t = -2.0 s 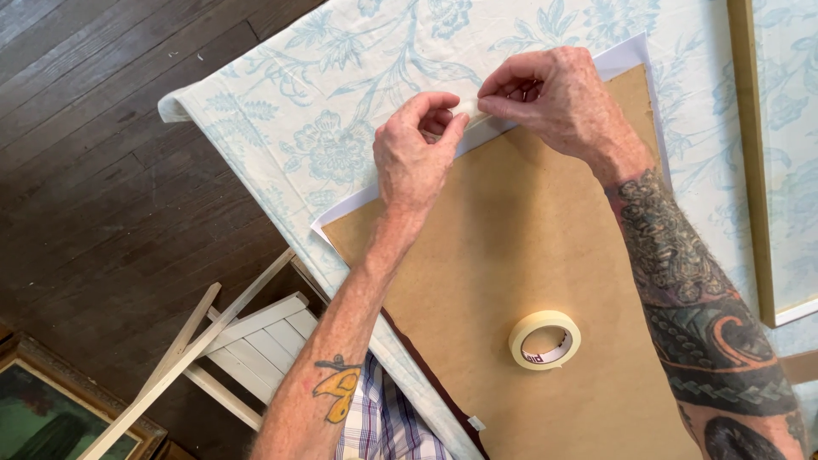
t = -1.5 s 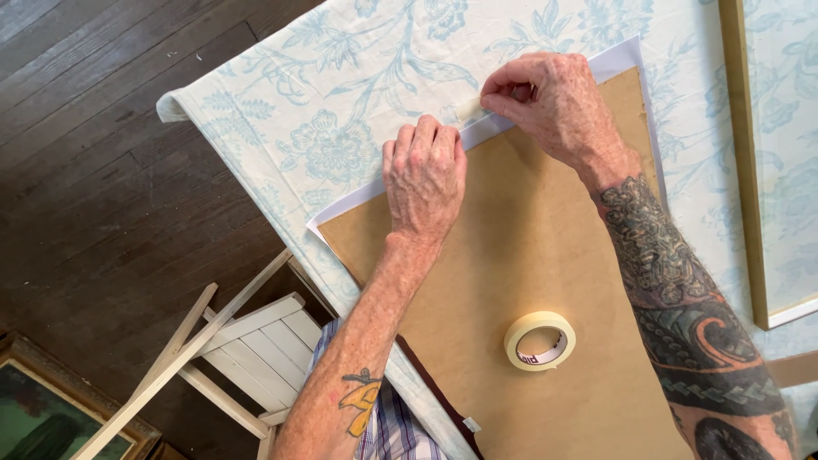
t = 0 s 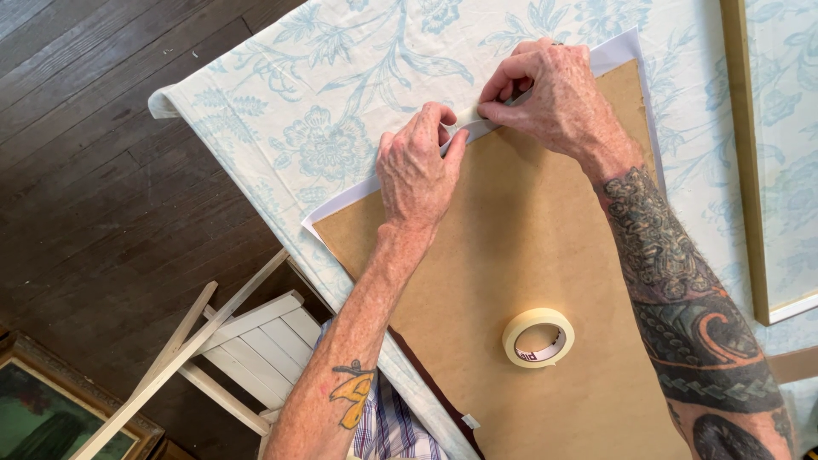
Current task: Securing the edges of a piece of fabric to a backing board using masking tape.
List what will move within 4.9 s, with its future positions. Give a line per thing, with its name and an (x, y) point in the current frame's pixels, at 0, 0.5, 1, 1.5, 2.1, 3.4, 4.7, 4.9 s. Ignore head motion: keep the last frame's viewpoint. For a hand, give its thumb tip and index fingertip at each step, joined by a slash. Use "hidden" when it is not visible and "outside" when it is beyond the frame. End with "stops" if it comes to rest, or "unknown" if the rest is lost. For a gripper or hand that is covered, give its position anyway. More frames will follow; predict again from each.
small strip of masking tape: (468, 115) (468, 115) (468, 112) (472, 109) (468, 109) (476, 128) (481, 159) (484, 161)
white-edged printed fabric sheet: (483, 128) (484, 126) (483, 127) (485, 125) (481, 124) (491, 124) (489, 152) (494, 154)
left hand: (461, 134)/(450, 130) (464, 130)/(447, 127) (463, 125)/(446, 128) (462, 125)/(447, 126) (465, 123)/(444, 125) (468, 133)/(465, 133) (473, 164)/(471, 167) (469, 163)/(472, 167)
right hand: (489, 107)/(487, 111) (488, 109)/(488, 112) (489, 110)/(486, 108) (498, 106)/(496, 98) (486, 108)/(501, 81) (486, 135)/(488, 128) (496, 150)/(490, 156) (497, 157)/(492, 157)

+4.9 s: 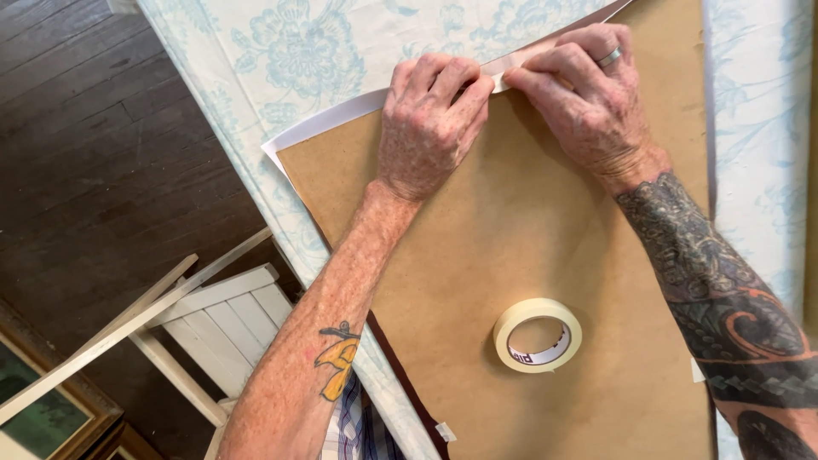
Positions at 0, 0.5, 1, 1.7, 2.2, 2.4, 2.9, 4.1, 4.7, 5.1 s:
small strip of masking tape: (497, 75) (504, 83) (491, 92) (495, 96) (499, 107) (501, 108) (509, 106) (498, 89) (505, 80) (507, 74)
white-edged printed fabric sheet: (511, 61) (517, 64) (500, 75) (506, 76) (507, 87) (509, 89) (520, 85) (504, 69) (516, 59) (520, 53)
left hand: (478, 81)/(481, 84) (481, 85)/(482, 87) (467, 90)/(479, 89) (473, 93)/(482, 87) (469, 85)/(481, 89) (469, 87)/(480, 91) (488, 119)/(483, 96) (491, 131)/(487, 98) (493, 131)/(485, 101) (493, 129)/(490, 94)
right hand: (515, 68)/(508, 69) (520, 67)/(514, 76) (511, 74)/(507, 80) (505, 84)/(504, 84) (504, 85)/(506, 85) (506, 86)/(505, 87) (530, 105)/(517, 96) (539, 100)/(500, 88) (543, 90)/(519, 84) (553, 96)/(528, 69)

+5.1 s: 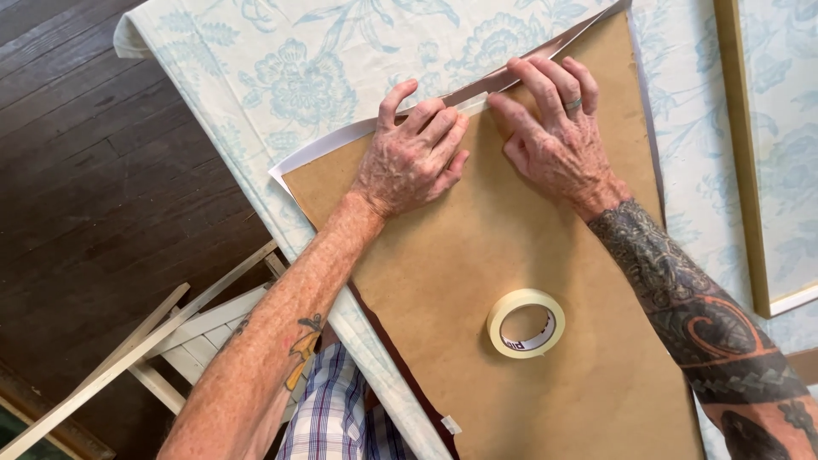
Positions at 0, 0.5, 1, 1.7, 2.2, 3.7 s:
small strip of masking tape: (474, 105) (465, 102) (469, 99) (504, 95) (507, 93) (687, 284)
white-edged printed fabric sheet: (483, 88) (477, 85) (480, 81) (515, 76) (526, 69) (716, 265)
left hand: (468, 146)/(464, 117) (463, 143)/(463, 113) (463, 145)/(471, 114) (468, 145)/(469, 125) (477, 142)/(476, 99) outside
right hand: (516, 115)/(492, 95) (503, 112)/(475, 96) (502, 112)/(481, 91) (528, 113)/(503, 104) (508, 109)/(497, 82) outside

